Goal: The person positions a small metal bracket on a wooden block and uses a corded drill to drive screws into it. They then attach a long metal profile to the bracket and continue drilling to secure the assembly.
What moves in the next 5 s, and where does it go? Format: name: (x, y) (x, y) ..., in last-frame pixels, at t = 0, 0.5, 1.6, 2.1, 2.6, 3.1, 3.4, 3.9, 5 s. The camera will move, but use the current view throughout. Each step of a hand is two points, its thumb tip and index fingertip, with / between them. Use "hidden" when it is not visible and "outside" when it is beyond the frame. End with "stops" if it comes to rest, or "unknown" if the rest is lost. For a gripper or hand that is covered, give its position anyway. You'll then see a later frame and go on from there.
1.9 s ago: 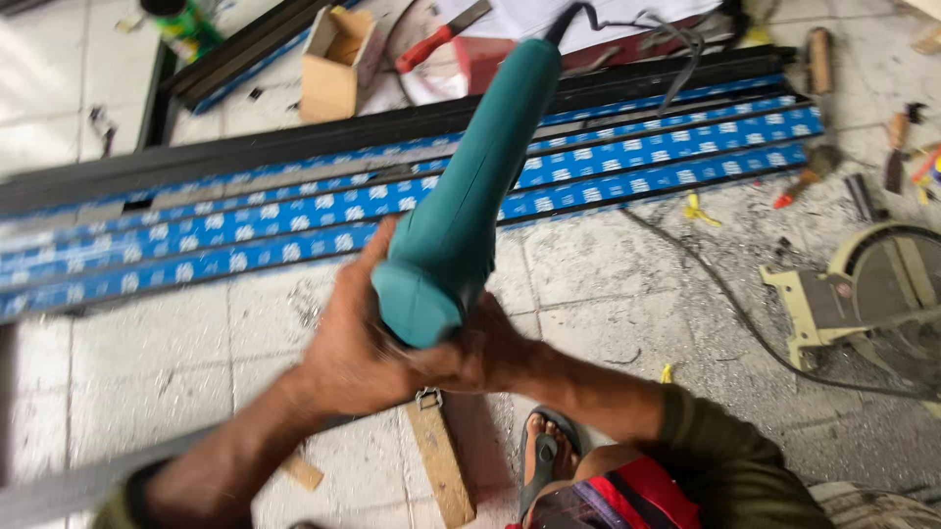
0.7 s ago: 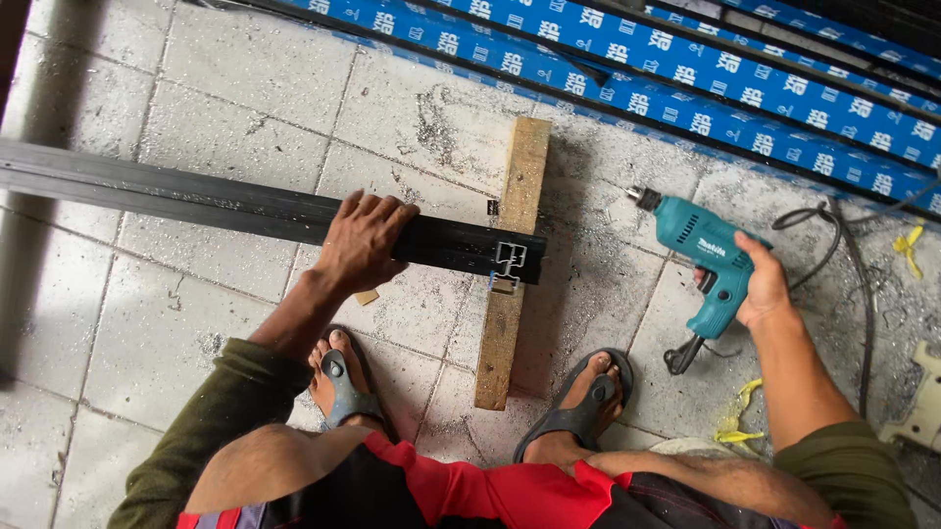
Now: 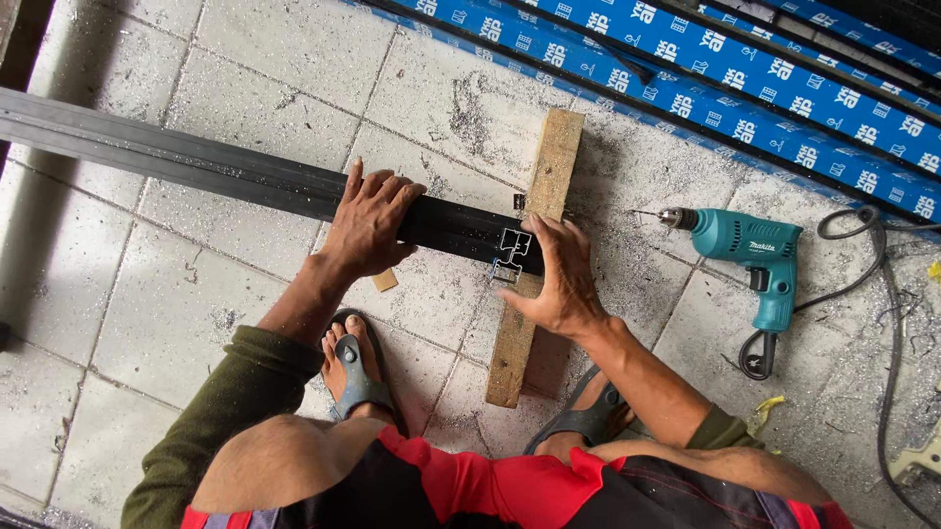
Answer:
long black metal profile: (243, 172) (274, 194) stops
small metal profile bracket: (510, 254) (546, 235) (664, 209) (653, 206) (644, 208) (657, 209) (665, 212) (651, 208) (576, 211)
left hand: (410, 258)/(422, 198) (452, 276)/(457, 193) (533, 280)/(557, 205) (527, 281)/(556, 202) (528, 279)/(556, 203) (533, 280)/(556, 207) (537, 278)/(560, 211) (536, 281)/(557, 218) (529, 287)/(545, 228)
right hand: (497, 302)/(538, 222) (528, 286)/(563, 215) (545, 288)/(597, 225) (542, 288)/(590, 229) (546, 283)/(584, 215) (569, 282)/(602, 210) (578, 293)/(600, 231) (569, 297)/(591, 235) (630, 334)/(645, 310)

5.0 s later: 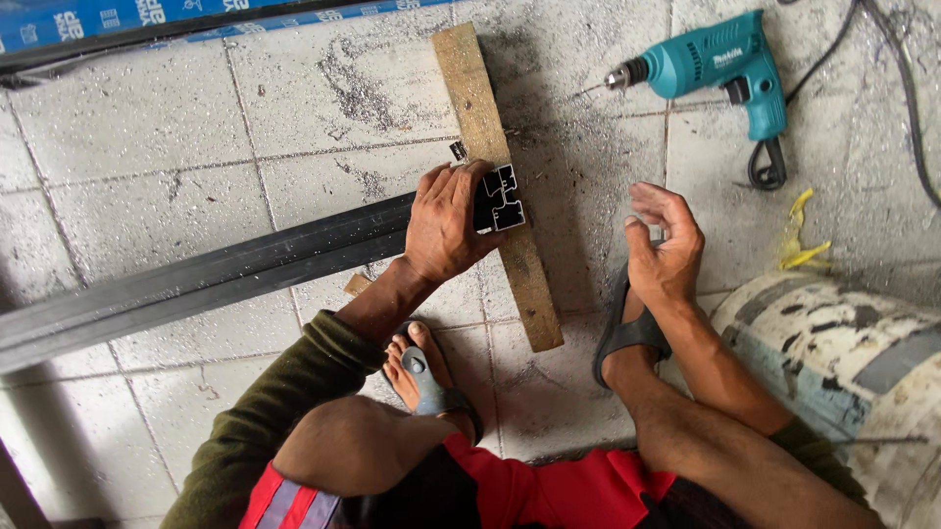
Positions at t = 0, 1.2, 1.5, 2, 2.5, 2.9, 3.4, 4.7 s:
teal corded drill: (716, 59) (716, 59) (716, 59) (716, 59) (716, 59) (716, 59) (701, 69) (661, 182)
right hand: (632, 226)/(635, 195) (568, 152)/(563, 133) (545, 190)/(540, 170) (536, 216)/(531, 198) (602, 142)/(608, 119) (732, 40)/(772, 22) (721, 55)/(725, 66) (683, 263)/(661, 136)

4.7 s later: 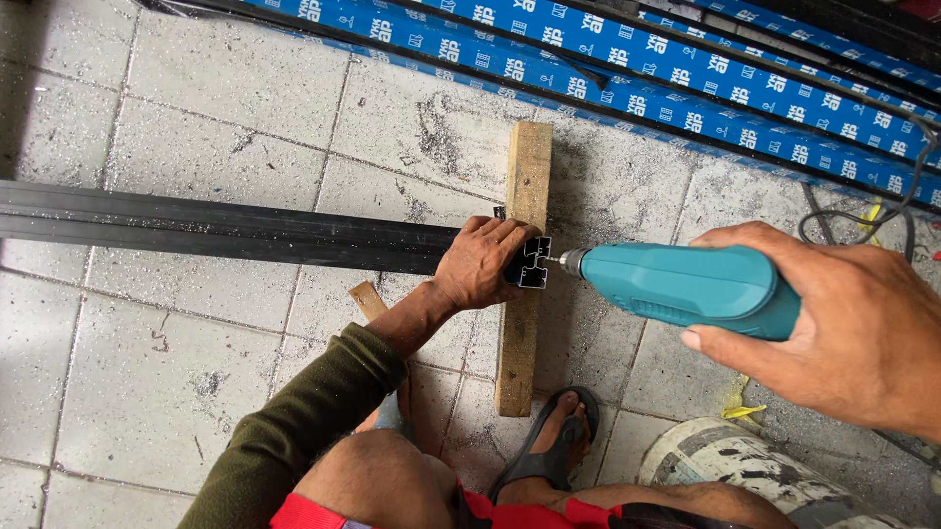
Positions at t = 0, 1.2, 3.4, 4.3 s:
teal corded drill: (688, 287) (635, 263) (644, 266) (657, 267)
left hand: (534, 294)/(539, 242) (531, 292)/(538, 241) (597, 292)/(572, 223) (535, 276)/(526, 260)
right hand: (698, 348)/(706, 248) (645, 327)/(645, 238) (639, 284)/(635, 243) (656, 290)/(641, 244)

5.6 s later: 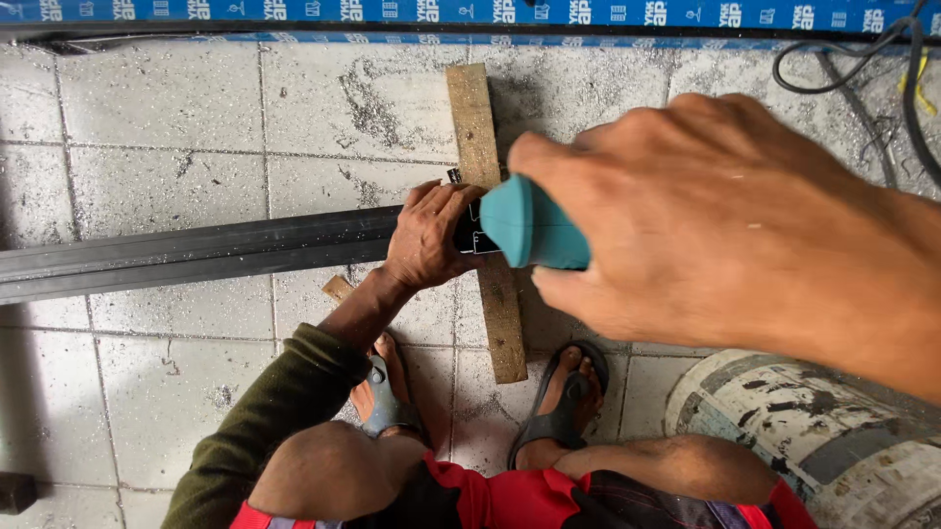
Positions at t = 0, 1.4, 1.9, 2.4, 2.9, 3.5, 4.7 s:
teal corded drill: (544, 225) (464, 285) (471, 274) (477, 272) (479, 273) (477, 270) (706, 189)
left hand: (501, 265)/(485, 201) (492, 264)/(479, 201) (485, 253)/(479, 201) (486, 251)/(478, 202) (489, 254)/(480, 201) (487, 252)/(478, 202) (495, 260)/(485, 202)
right hand: (553, 272)/(541, 200) (492, 319)/(504, 272) (486, 316)/(494, 253) (492, 319)/(497, 249) (492, 323)/(494, 248) (483, 316)/(492, 258) (726, 173)/(709, 183)

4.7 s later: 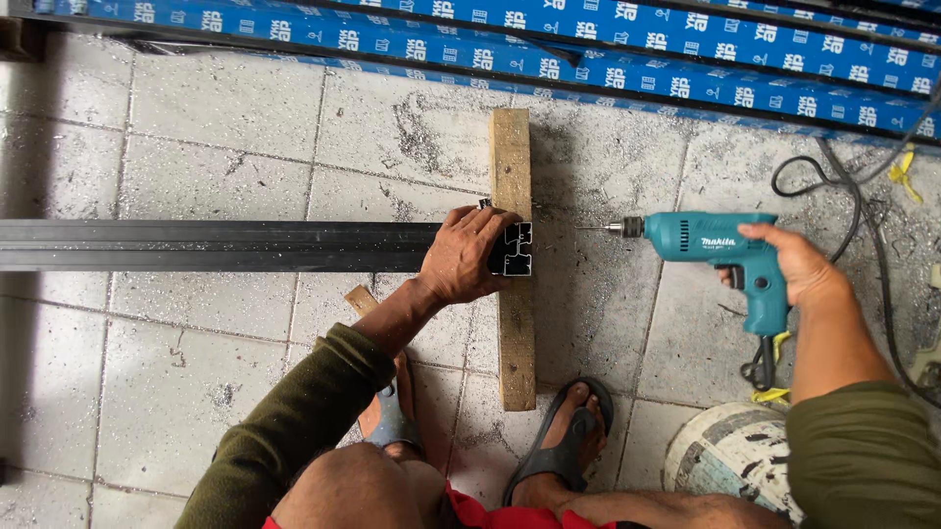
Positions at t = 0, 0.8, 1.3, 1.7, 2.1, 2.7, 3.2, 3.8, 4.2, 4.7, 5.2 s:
long black metal profile: (250, 245) (250, 245) (250, 245) (247, 248) (251, 263) (251, 272) (252, 272) (257, 275) (255, 275) (260, 278) (261, 281)
small metal profile bracket: (516, 248) (512, 251) (511, 250) (540, 243) (548, 200) (515, 236) (513, 239) (511, 239) (511, 241) (512, 246) (511, 253)
left hand: (522, 284)/(519, 229) (513, 296)/(516, 229) (462, 279)/(441, 213) (435, 278)/(401, 237) (434, 300)/(402, 248) (435, 303)/(402, 259) (436, 294)/(402, 261) (431, 289)/(400, 261) (431, 291)/(401, 265) (414, 289)/(401, 268) (415, 299)/(407, 280)
right hand: (734, 233)/(717, 241) (530, 262)/(534, 224) (515, 246)/(517, 218) (549, 242)/(548, 214) (549, 229)/(559, 189) (531, 249)/(524, 226) (522, 252)/(519, 227) (522, 254)/(518, 229) (520, 256)/(517, 233) (521, 263)/(515, 241) (524, 287)/(519, 285)

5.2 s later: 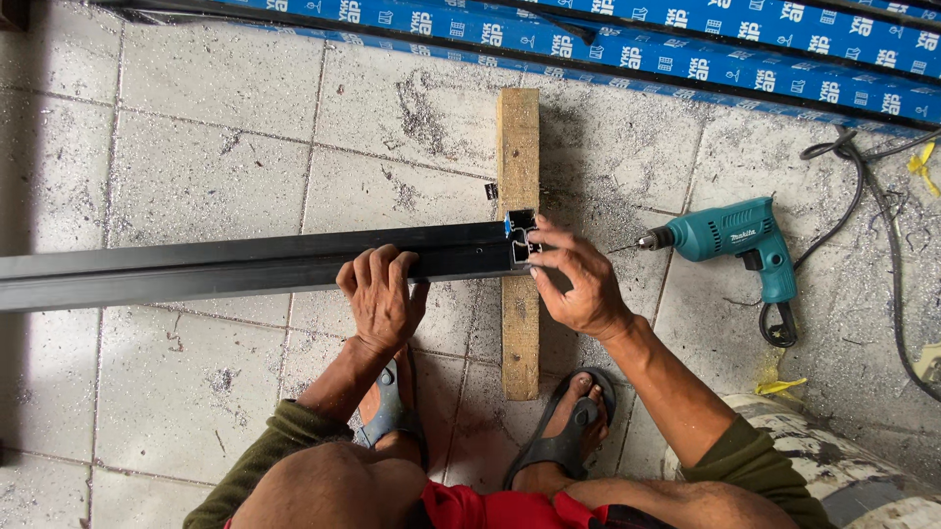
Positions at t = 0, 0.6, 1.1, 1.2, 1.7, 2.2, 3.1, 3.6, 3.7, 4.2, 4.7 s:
teal corded drill: (732, 232) (732, 232) (732, 232) (732, 232) (732, 232) (732, 232) (732, 232) (733, 233) (733, 230) (771, 187) (818, 166)
left hand: (421, 285)/(412, 266) (513, 306)/(486, 224) (526, 286)/(523, 204) (527, 286)/(524, 206) (528, 282)/(529, 208) (528, 281)/(529, 211) (534, 280)/(532, 225) (535, 281)/(535, 228) (535, 283)/(533, 227) (532, 286)/(533, 228) (521, 291)/(519, 236)
right hand: (535, 275)/(531, 273) (548, 283)/(552, 286) (636, 257)/(652, 250) (634, 259)/(647, 252) (681, 241)/(695, 238) (679, 236)/(696, 233) (775, 211)/(824, 208) (768, 213)/(767, 231) (768, 212)/(766, 221) (825, 184)/(785, 182) (850, 217)/(846, 110)

